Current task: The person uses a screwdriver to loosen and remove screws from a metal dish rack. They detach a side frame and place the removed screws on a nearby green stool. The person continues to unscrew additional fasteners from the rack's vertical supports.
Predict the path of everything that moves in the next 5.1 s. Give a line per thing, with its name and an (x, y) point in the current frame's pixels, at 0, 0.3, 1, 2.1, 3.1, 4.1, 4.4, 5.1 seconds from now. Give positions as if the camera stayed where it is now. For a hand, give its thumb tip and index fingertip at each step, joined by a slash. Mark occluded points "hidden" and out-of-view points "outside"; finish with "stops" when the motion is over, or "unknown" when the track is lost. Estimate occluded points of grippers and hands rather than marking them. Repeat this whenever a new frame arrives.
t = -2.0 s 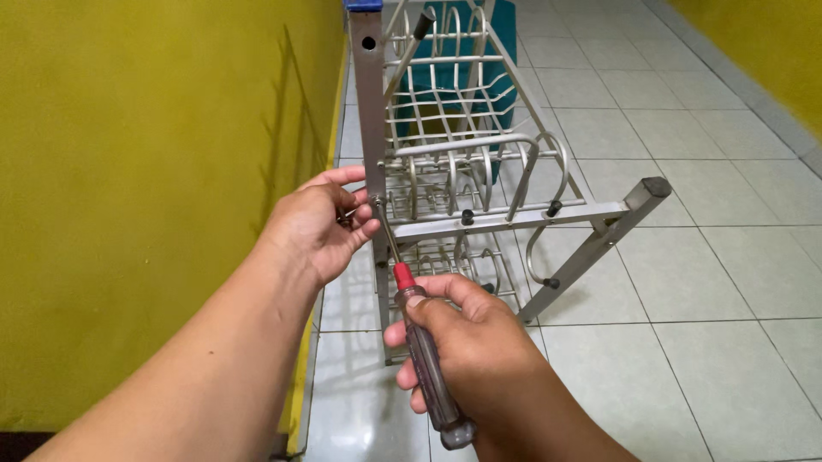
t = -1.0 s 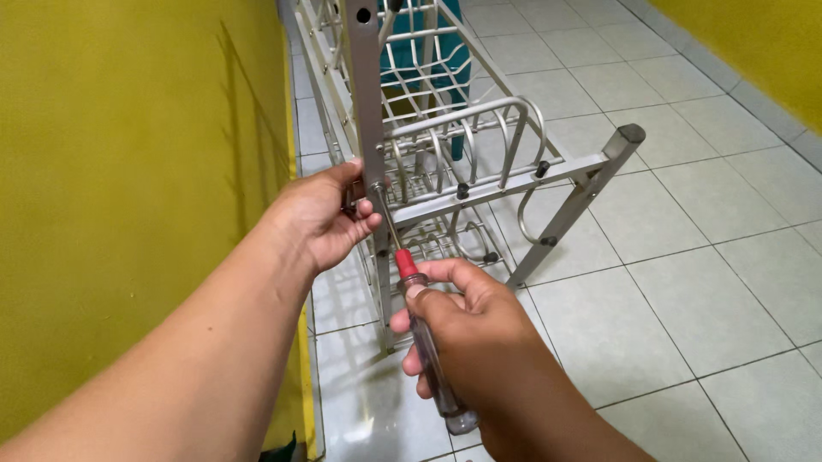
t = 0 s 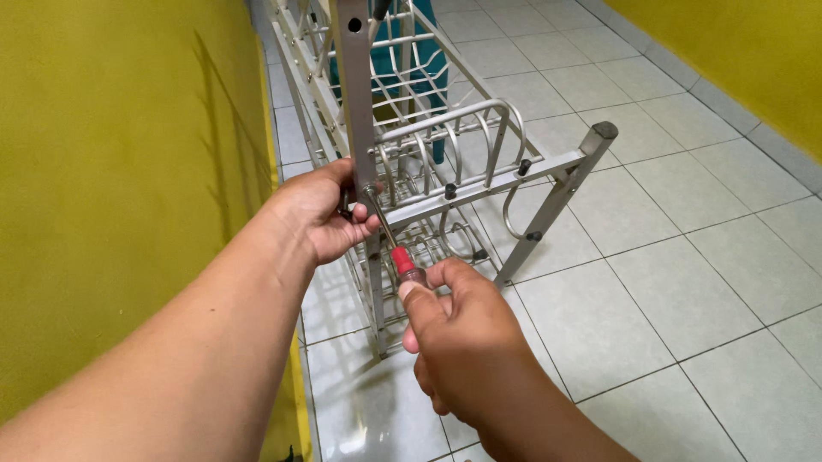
screwdriver with red collar and clear handle: (414, 282) (425, 285) (418, 287) (408, 291) (414, 296) (420, 301) (414, 302) (414, 300)
left hand: (354, 163)/(373, 166) (351, 165)/(368, 167) (350, 164)/(365, 174) (347, 178)/(362, 180) (361, 200)/(371, 173) (361, 205)/(364, 181) stops
right hand: (403, 288)/(413, 303) (412, 307)/(431, 290) (413, 323)/(426, 289) (403, 313)/(414, 293) (425, 309)/(418, 287) (408, 320)/(410, 289) (416, 315)/(410, 284) (398, 336)/(418, 300)

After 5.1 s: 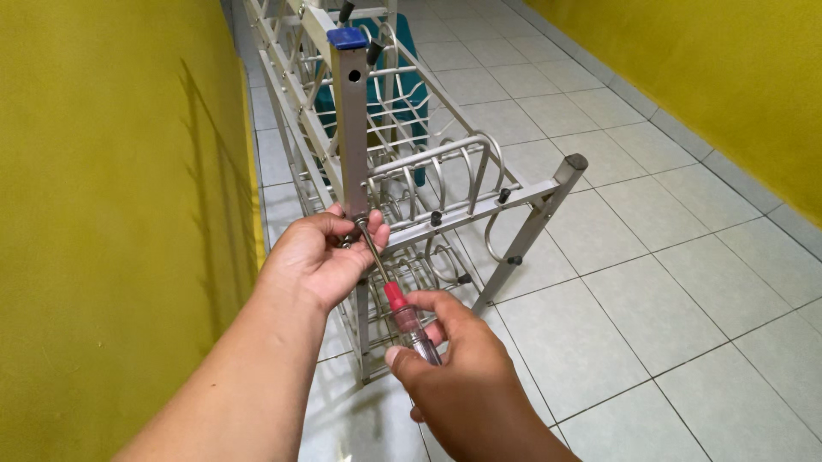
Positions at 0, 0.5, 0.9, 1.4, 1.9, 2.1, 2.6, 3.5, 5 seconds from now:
right hand: (392, 356)/(409, 320) (388, 354)/(402, 323) (389, 357)/(407, 315) (391, 330)/(399, 302) (415, 339)/(406, 316) (406, 342)/(404, 313) (388, 345)/(396, 329) (396, 330)/(394, 326) (396, 349)/(407, 337)

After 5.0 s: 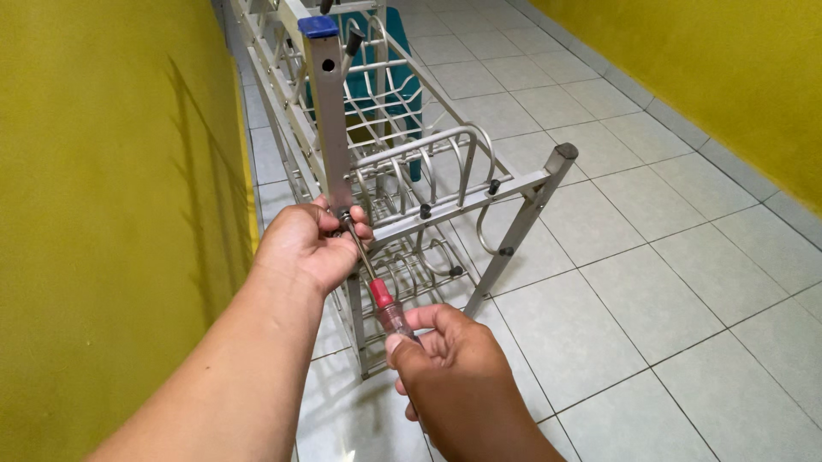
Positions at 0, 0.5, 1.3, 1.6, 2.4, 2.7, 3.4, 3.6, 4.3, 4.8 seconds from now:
left hand: (337, 221)/(334, 196) (333, 211)/(330, 196) (340, 214)/(339, 189) (341, 215)/(347, 184) (343, 215)/(347, 185) (332, 203)/(338, 186) (339, 215)/(338, 193) (340, 210)/(345, 189) stops
right hand: (387, 341)/(399, 329) (403, 335)/(409, 312) (409, 313)/(396, 312) (390, 335)/(416, 315) (393, 349)/(413, 324) (390, 331)/(391, 324) (392, 318)/(398, 317) (389, 333)/(399, 328) (379, 344)/(398, 323) (394, 339)/(393, 318)

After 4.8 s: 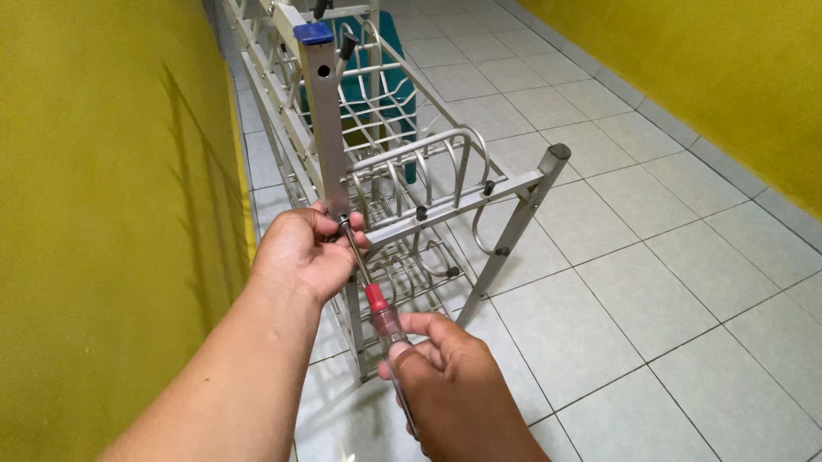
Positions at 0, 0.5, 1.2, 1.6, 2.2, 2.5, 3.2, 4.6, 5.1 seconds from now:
screwdriver with red collar and clear handle: (385, 322) (400, 318) (385, 335) (384, 344) (394, 347) (404, 353) (468, 350) (476, 102) (482, 39)
silver screw: (344, 222) (346, 224) (335, 238) (328, 244) (337, 240) (339, 250) (394, 231) (425, 33) outside
silver screw: (331, 237) (330, 239) (321, 246) hidden hidden hidden (382, 242) (416, 36) outside
left hand: (333, 221)/(339, 195) (337, 222)/(336, 199) (329, 229)/(327, 198) (326, 239)/(316, 199) (335, 243)/(313, 203) (333, 246)/(314, 219) (351, 214)/(395, 202) (398, 6)/(427, 6) outside
right hand: (391, 347)/(390, 327) (400, 341)/(406, 313) (387, 358)/(401, 339) (387, 369)/(399, 345) (401, 378)/(410, 345) (413, 381)/(419, 352) (478, 373)/(479, 354) (494, 103)/(475, 112) (494, 32)/(480, 41)

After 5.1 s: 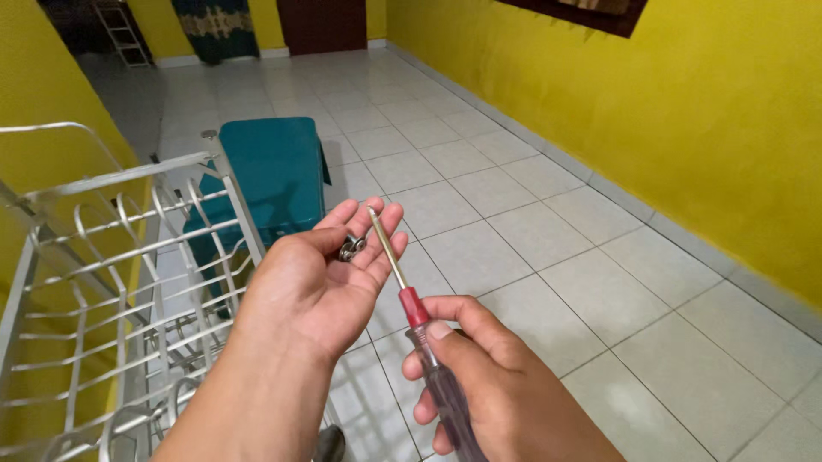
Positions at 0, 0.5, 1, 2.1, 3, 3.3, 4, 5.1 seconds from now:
screwdriver with red collar and clear handle: (425, 334) (412, 226) (367, 134) (251, 83) (216, 114) (222, 148) (228, 169) (194, 114)
silver screw: (356, 244) (360, 199) (334, 130) (227, 72) (197, 109) (205, 146) (215, 169) hidden
silver screw: (345, 250) (352, 207) (333, 134) (227, 73) (199, 111) (207, 149) (218, 172) hidden
left hand: (339, 222)/(355, 205) (341, 187)/(349, 180) (321, 123)/(329, 118) (226, 85)/(232, 85) (197, 123)/(196, 124) (212, 158)/(209, 167) (222, 174)/(221, 185) (163, 110)/(161, 116)
right hand: (442, 335)/(424, 322) (378, 225)/(377, 231) (338, 127)/(337, 144) (232, 81)/(236, 87) (205, 118)/(205, 122) (213, 154)/(214, 157) (222, 176)/(223, 177) (188, 112)/(180, 120)

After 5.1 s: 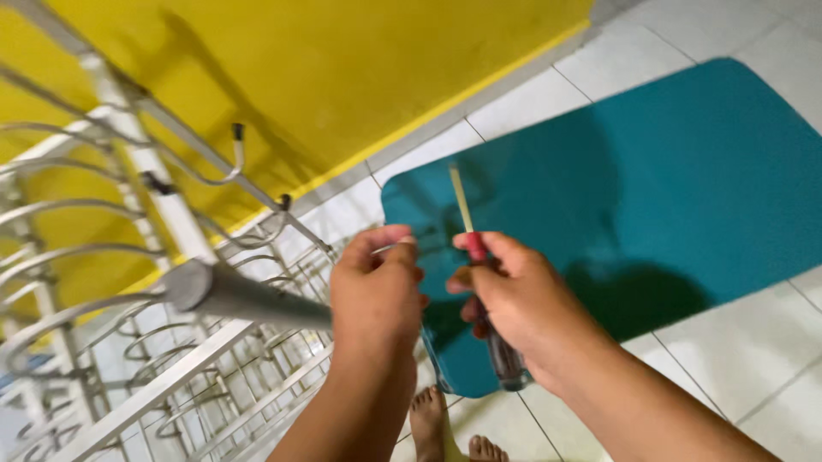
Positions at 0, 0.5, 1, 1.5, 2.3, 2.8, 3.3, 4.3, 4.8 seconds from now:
screwdriver with red collar and clear handle: (484, 272) (412, 312) (396, 346) outside outside outside outside outside outside
metal dish rack: (141, 295) (81, 320) outside outside outside outside outside outside outside
left hand: (408, 239)/(407, 237) (343, 243)/(259, 242) (229, 306)/(191, 295) outside outside outside outside outside outside
right hand: (467, 266)/(456, 252) (374, 322)/(369, 286) (352, 375)/(340, 313) outside outside outside outside outside outside

